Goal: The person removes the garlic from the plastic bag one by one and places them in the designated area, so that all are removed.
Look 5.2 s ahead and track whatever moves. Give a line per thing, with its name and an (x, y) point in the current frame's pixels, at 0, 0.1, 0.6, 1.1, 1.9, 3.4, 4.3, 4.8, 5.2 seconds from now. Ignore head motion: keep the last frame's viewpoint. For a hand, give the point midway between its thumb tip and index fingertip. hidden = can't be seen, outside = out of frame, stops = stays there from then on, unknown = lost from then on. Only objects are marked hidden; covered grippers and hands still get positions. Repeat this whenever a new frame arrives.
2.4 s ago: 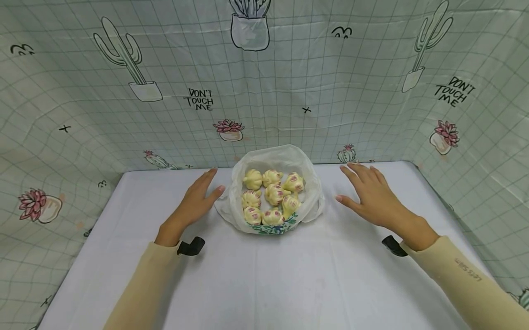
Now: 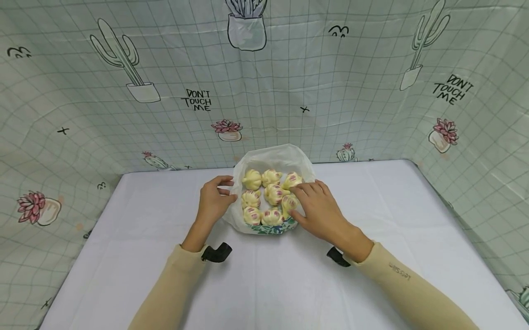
garlic bulb: (289, 204) (289, 204) (289, 204) (286, 203) (288, 206) (290, 196) (331, 193) (350, 188) (350, 185)
right hand: (291, 200) (291, 199) (288, 198) (287, 198) (289, 207) (296, 196) (335, 192) (354, 188) (353, 184)

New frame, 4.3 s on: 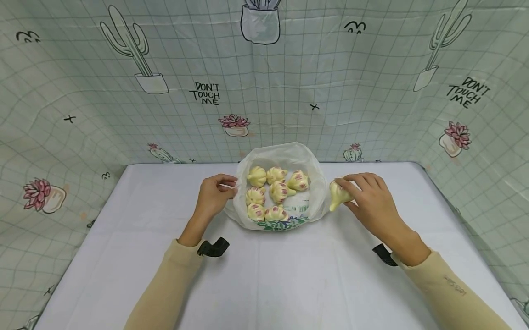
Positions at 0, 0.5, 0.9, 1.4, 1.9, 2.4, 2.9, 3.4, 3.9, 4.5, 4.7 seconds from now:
garlic bulb: (339, 193) (358, 189) (357, 186) (352, 182) stops
right hand: (342, 192) (361, 189) (360, 184) (353, 179) (353, 181) (352, 182) (349, 183) (321, 197) (294, 205) (278, 206) (276, 208)

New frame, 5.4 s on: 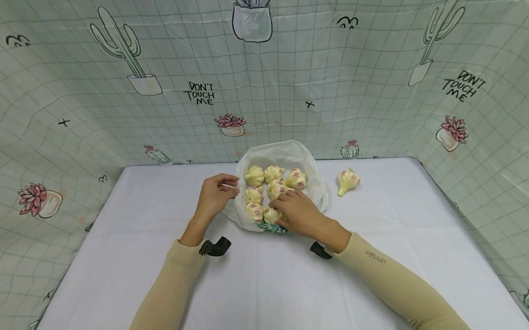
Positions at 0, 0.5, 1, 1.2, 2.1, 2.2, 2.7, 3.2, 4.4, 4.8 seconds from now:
garlic bulb: (272, 215) (275, 212) (288, 209) (300, 210) (358, 200) (360, 199) (368, 198) (369, 194) stops
right hand: (274, 214) (276, 210) (290, 208) (302, 210) (360, 201) (363, 201) (370, 197) (370, 192) stops

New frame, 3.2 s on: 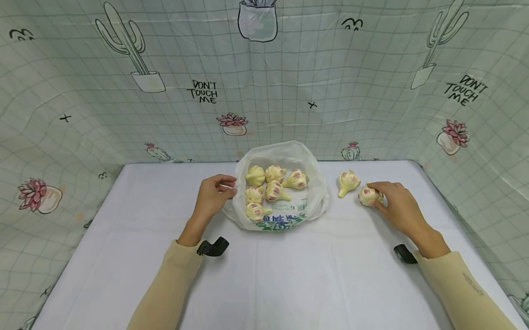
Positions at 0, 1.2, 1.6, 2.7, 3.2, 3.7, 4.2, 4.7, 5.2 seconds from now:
right hand: (370, 194) (370, 190) (370, 190) (334, 195) (308, 192) (289, 192) (279, 194) (275, 195) (274, 195)

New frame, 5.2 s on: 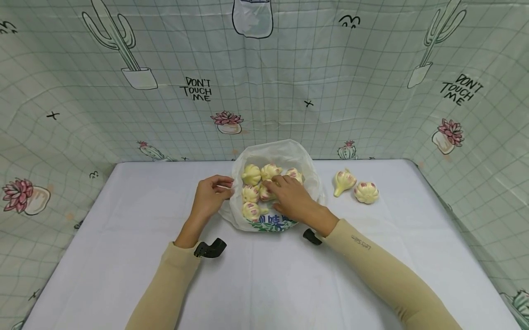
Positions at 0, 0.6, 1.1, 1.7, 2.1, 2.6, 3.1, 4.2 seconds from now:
garlic bulb: (267, 192) (272, 200) (273, 202) (287, 194) (305, 193) (332, 196) (361, 194) (393, 189)
right hand: (270, 194) (272, 200) (275, 200) (290, 194) (307, 194) (334, 197) (365, 196) (394, 189)

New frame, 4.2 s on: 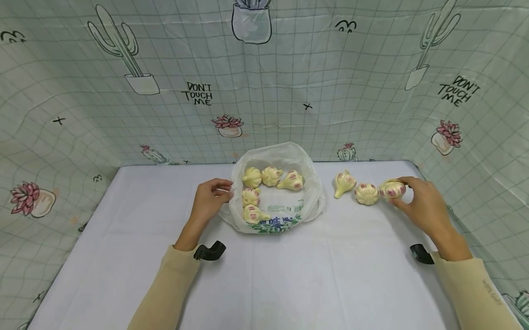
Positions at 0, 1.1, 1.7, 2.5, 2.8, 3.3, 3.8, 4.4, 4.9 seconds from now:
right hand: (393, 191) (393, 188) (394, 187) (357, 190) (338, 195) (314, 199) (297, 201) (278, 205) (266, 207)

